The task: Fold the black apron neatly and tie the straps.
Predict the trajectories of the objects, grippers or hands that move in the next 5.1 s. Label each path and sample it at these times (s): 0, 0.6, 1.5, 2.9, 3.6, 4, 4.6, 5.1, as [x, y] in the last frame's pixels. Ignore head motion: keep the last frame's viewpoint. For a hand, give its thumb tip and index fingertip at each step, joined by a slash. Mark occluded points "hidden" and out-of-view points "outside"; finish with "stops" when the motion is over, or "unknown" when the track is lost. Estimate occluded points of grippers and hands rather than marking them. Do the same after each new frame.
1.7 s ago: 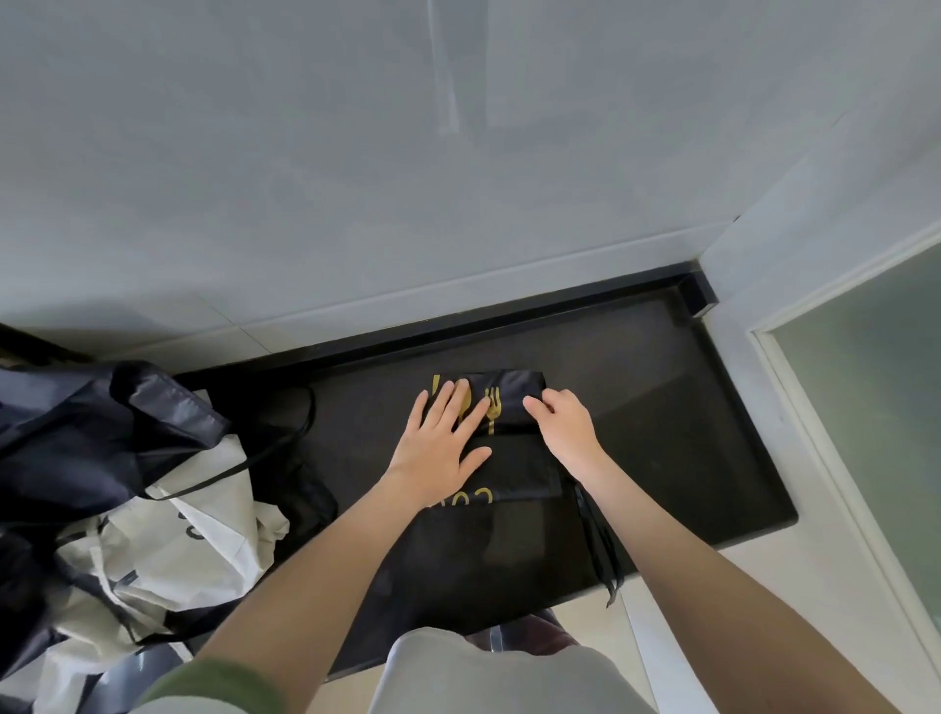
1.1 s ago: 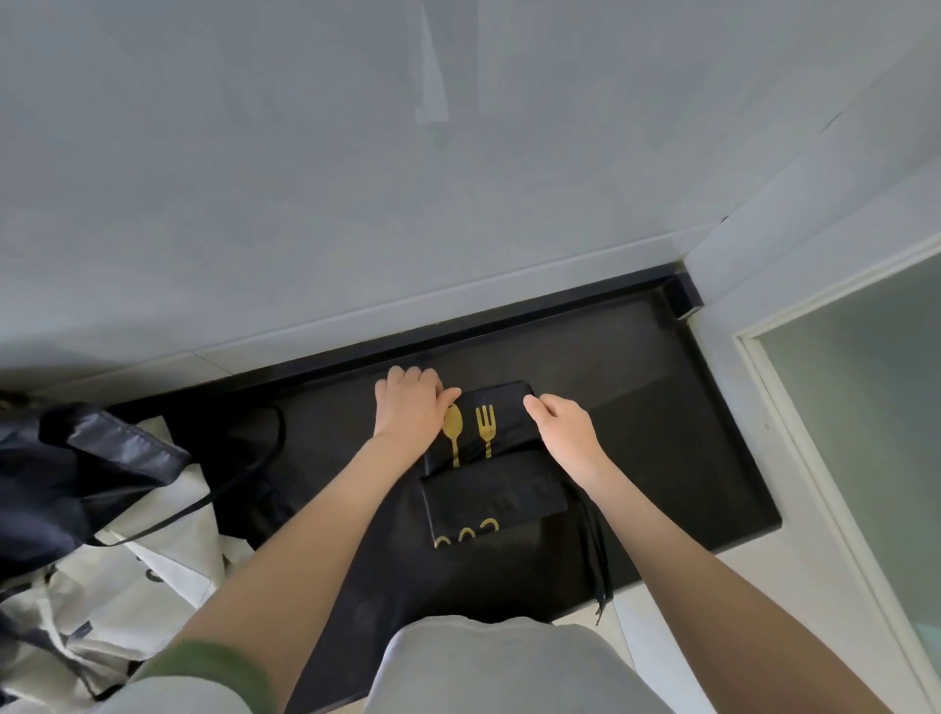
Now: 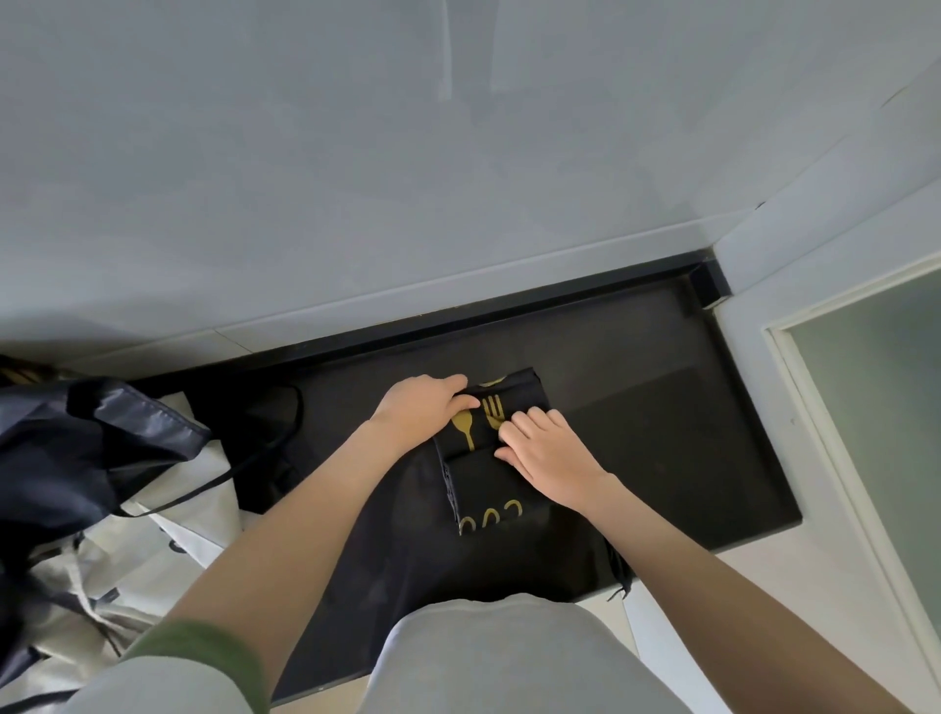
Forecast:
black apron with gold print: [493, 449] [495, 461] [499, 487] [503, 381] [499, 365] [538, 382] [526, 351] [501, 356]
left hand: [476, 392]/[456, 389] [475, 469]/[492, 437] [474, 517]/[494, 464] [477, 347]/[489, 384] [446, 329]/[459, 369] [525, 332]/[557, 359] [508, 330]/[524, 318] [493, 355]/[485, 365]
right hand: [497, 447]/[508, 438] [518, 446]/[512, 390] [516, 526]/[519, 496] [519, 368]/[495, 359] [497, 375]/[490, 379] [563, 329]/[563, 376] [560, 300]/[519, 305] [539, 341]/[545, 316]

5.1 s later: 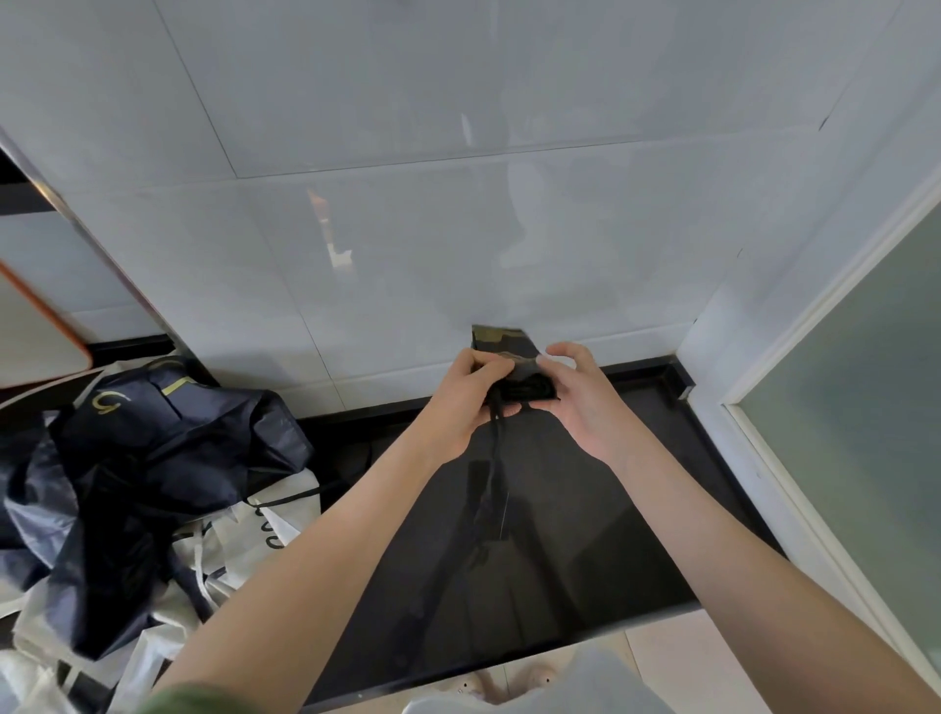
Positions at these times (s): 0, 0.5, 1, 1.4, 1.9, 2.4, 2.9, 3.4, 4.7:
black apron with gold print: [515, 367] [545, 374] [548, 383] [507, 332] [498, 342] [521, 353] [559, 374] [572, 373] [572, 387]
left hand: [509, 359]/[506, 367] [534, 384]/[506, 352] [528, 375]/[553, 389] [496, 340]/[523, 346] [494, 349]/[516, 351] [511, 362]/[536, 365] [546, 375]/[564, 387] [542, 373]/[564, 403] [557, 352]/[561, 370]
right hand: [536, 360]/[540, 351] [538, 366]/[553, 358] [538, 379]/[519, 376] [547, 361]/[505, 377] [556, 380]/[548, 408] [561, 416]/[537, 394] [545, 364]/[525, 353] [564, 382]/[550, 351] [566, 352]/[560, 334]

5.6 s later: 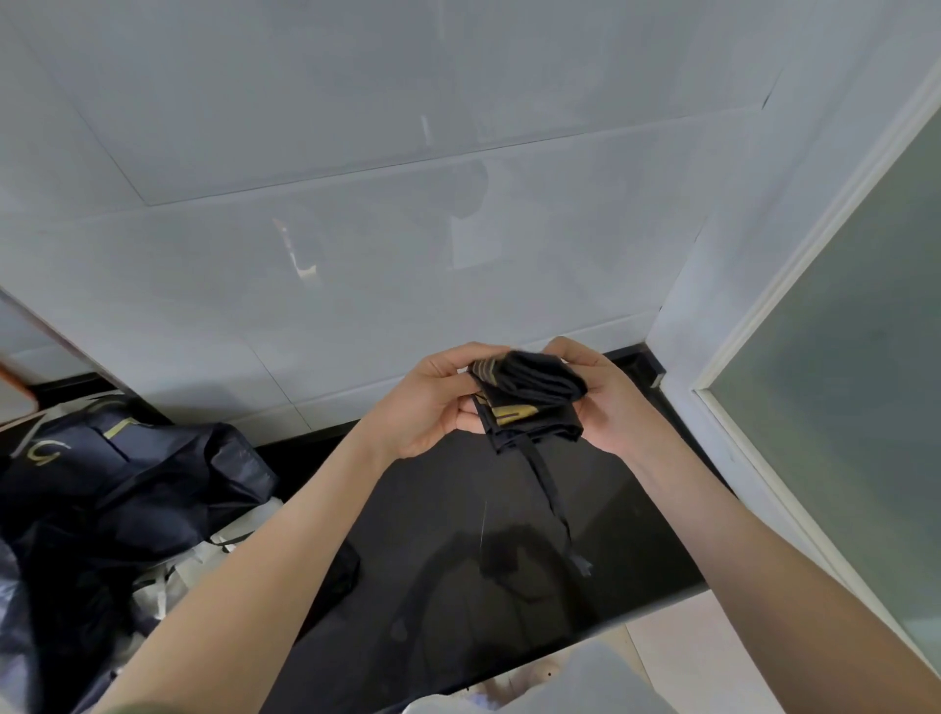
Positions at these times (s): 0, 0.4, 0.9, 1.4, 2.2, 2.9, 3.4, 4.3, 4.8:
black apron with gold print: [528, 397] [515, 385] [522, 365] [488, 337] [477, 344] [470, 346] [530, 390] [520, 380] [510, 381]
left hand: [490, 381]/[523, 361] [476, 388]/[500, 389] [496, 359]/[487, 352] [491, 337]/[500, 339] [477, 337]/[486, 349] [467, 345]/[459, 354] [509, 430]/[511, 383] [509, 426]/[491, 393] [411, 361]/[450, 359]
right hand: [536, 383]/[540, 367] [541, 355]/[512, 339] [521, 356]/[527, 373] [490, 395]/[480, 369] [507, 390]/[511, 388] [529, 379]/[527, 405] [527, 350]/[538, 392] [531, 373]/[532, 389] [518, 377]/[518, 394]

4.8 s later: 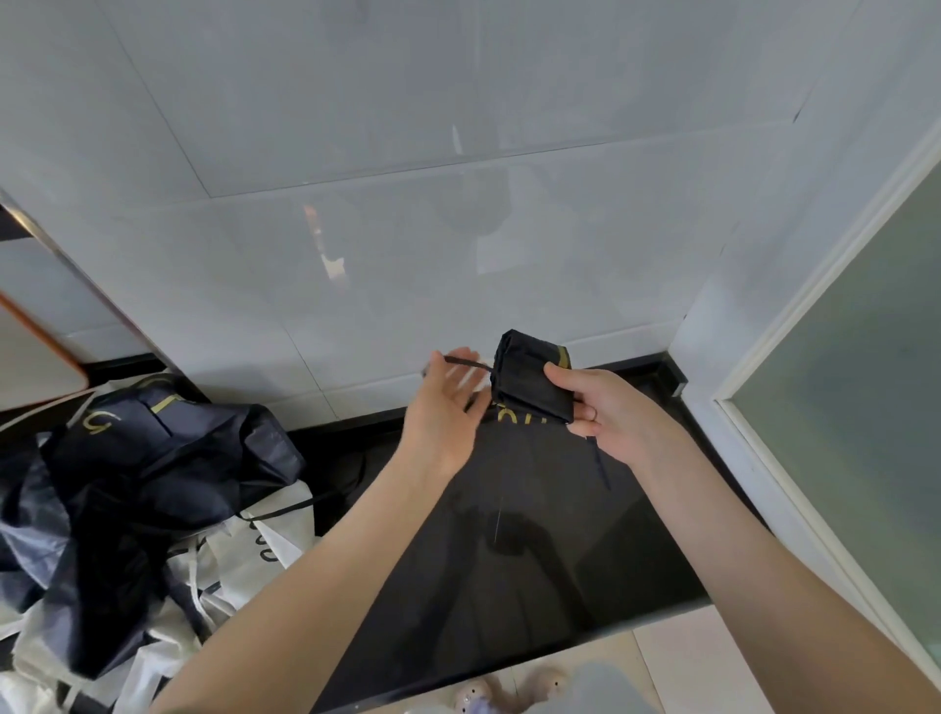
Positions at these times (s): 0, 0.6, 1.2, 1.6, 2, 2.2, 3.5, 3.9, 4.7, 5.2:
black apron with gold print: [532, 377] [495, 449] [487, 499] [475, 542] [481, 542] [483, 537] [483, 544] [493, 541] [492, 537] [502, 543]
left hand: [438, 353]/[476, 353] [438, 383]/[453, 403] [472, 456]/[468, 444] [453, 516]/[457, 514] [486, 562]/[488, 530] [500, 528]/[503, 510] [484, 508]/[492, 529] [497, 524]/[501, 551] [483, 510]/[475, 533] [481, 513]/[480, 539]
right hand: [541, 373]/[540, 390] [506, 441]/[503, 449] [471, 486]/[489, 500] [458, 531]/[475, 526] [515, 528]/[525, 542] [504, 496]/[514, 516] [502, 521]/[492, 530] [504, 509]/[494, 513] [507, 523]/[505, 514] [536, 523]/[538, 512]

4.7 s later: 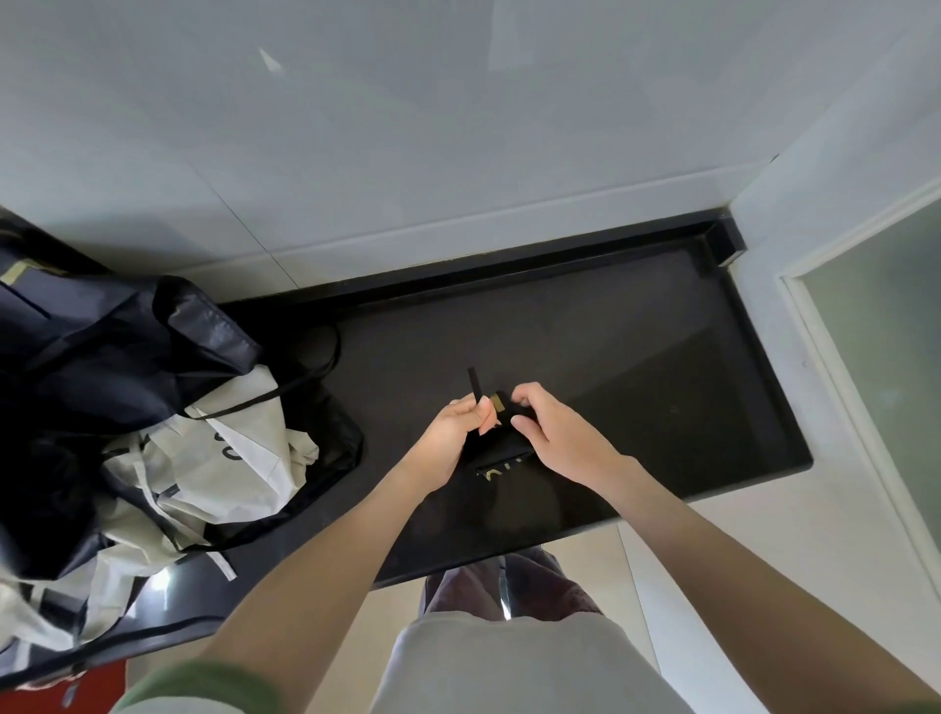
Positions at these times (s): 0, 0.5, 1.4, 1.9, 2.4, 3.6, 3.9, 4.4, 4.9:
black apron with gold print: [498, 434] [509, 439] [495, 458] [500, 454] [515, 459] stops
left hand: [488, 404]/[481, 433] [485, 406]/[485, 437] [464, 400]/[478, 423] [462, 429]/[475, 435] [495, 418]/[498, 417] [489, 469]/[535, 433] [509, 439]/[521, 409] [522, 432]/[521, 445] [518, 422]/[536, 435]
right hand: [516, 418]/[512, 406] [548, 417]/[550, 404] [502, 460]/[480, 427] [554, 454]/[547, 461] [523, 432]/[517, 434] [519, 449]/[515, 474] [523, 448]/[522, 452] [533, 429]/[518, 437] [532, 431]/[530, 430]

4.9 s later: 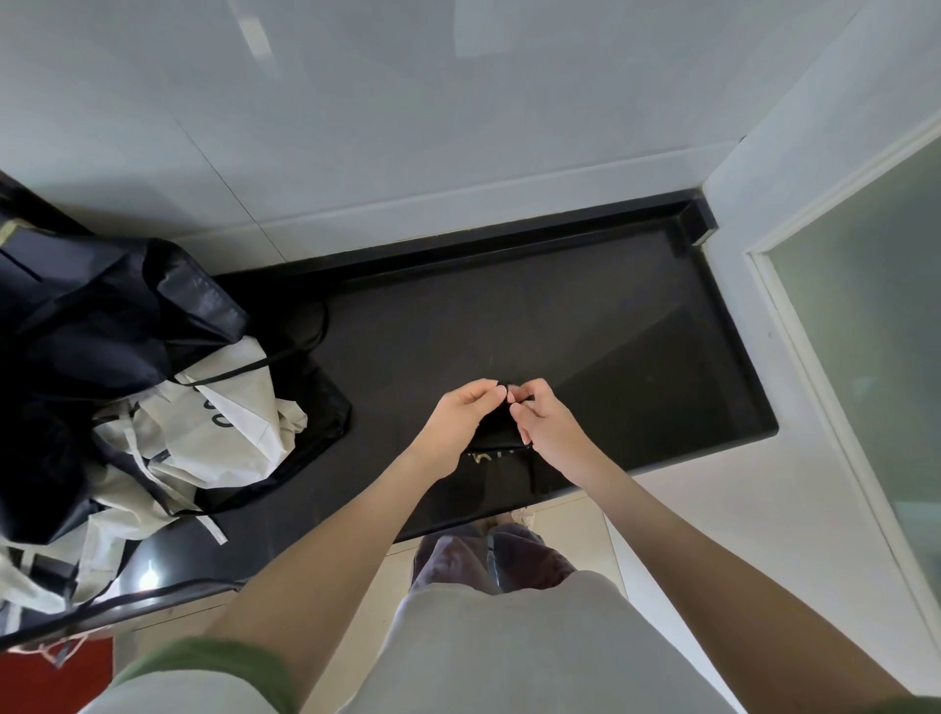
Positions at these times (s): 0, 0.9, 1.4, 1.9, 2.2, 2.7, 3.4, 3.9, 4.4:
black apron with gold print: [497, 423] [496, 431] [495, 430] [491, 429] [491, 430] [499, 421] [490, 412] [498, 406] [505, 389]
left hand: [500, 388]/[517, 399] [481, 402]/[507, 400] [492, 395]/[509, 401] [493, 393]/[505, 408] [496, 406]/[504, 407] [490, 427]/[503, 394] [486, 395]/[473, 386] [494, 399]/[490, 402] [503, 423]/[499, 365]
right hand: [514, 399]/[512, 398] [509, 410]/[493, 418] [507, 409]/[511, 401] [508, 403]/[503, 418] [508, 404]/[501, 418] [512, 394]/[505, 415] [507, 401]/[501, 408] [534, 395]/[529, 397] [538, 373]/[531, 375]

